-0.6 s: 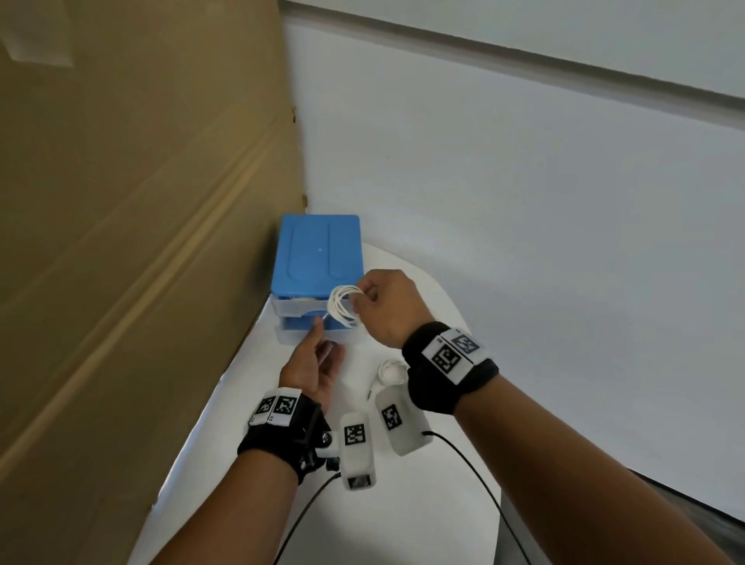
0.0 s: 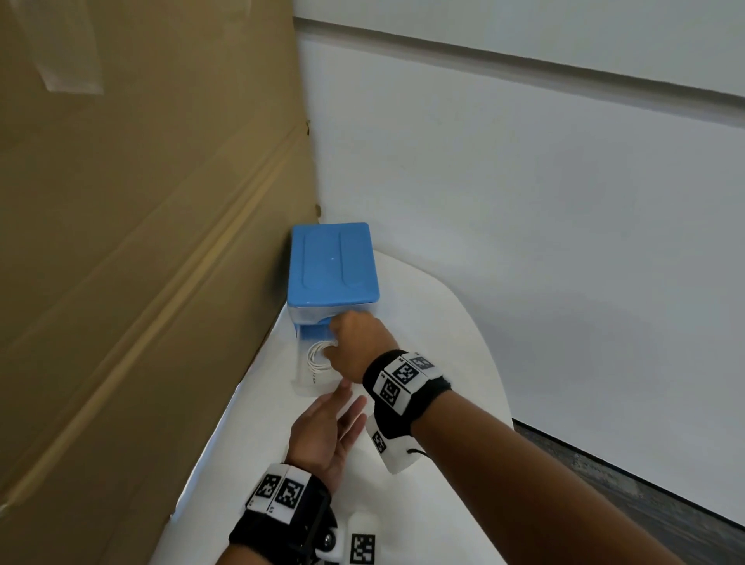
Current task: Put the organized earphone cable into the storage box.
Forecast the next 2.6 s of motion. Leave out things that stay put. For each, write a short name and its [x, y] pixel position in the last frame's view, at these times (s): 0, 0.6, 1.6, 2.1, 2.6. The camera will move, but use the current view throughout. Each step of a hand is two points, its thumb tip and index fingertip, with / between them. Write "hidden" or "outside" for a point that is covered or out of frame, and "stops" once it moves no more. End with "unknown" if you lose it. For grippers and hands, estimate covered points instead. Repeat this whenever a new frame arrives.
coiled white earphone cable: [405, 385] [405, 385] [325, 371] [330, 356] hidden
clear plastic drawer with blue handle: [320, 365] [335, 330] [338, 324] stops
clear plastic drawer with blue handle: [330, 345] [330, 345] [325, 381] [336, 366] [352, 338]
left hand: [350, 384]/[354, 383] [339, 331]/[350, 345] [345, 390]/[352, 404] [337, 371]/[347, 388] [346, 310]/[351, 312]
right hand: [327, 347]/[332, 338] [409, 359]/[410, 365] [338, 360]/[347, 364] [395, 346]/[385, 348] [415, 371]/[407, 377]

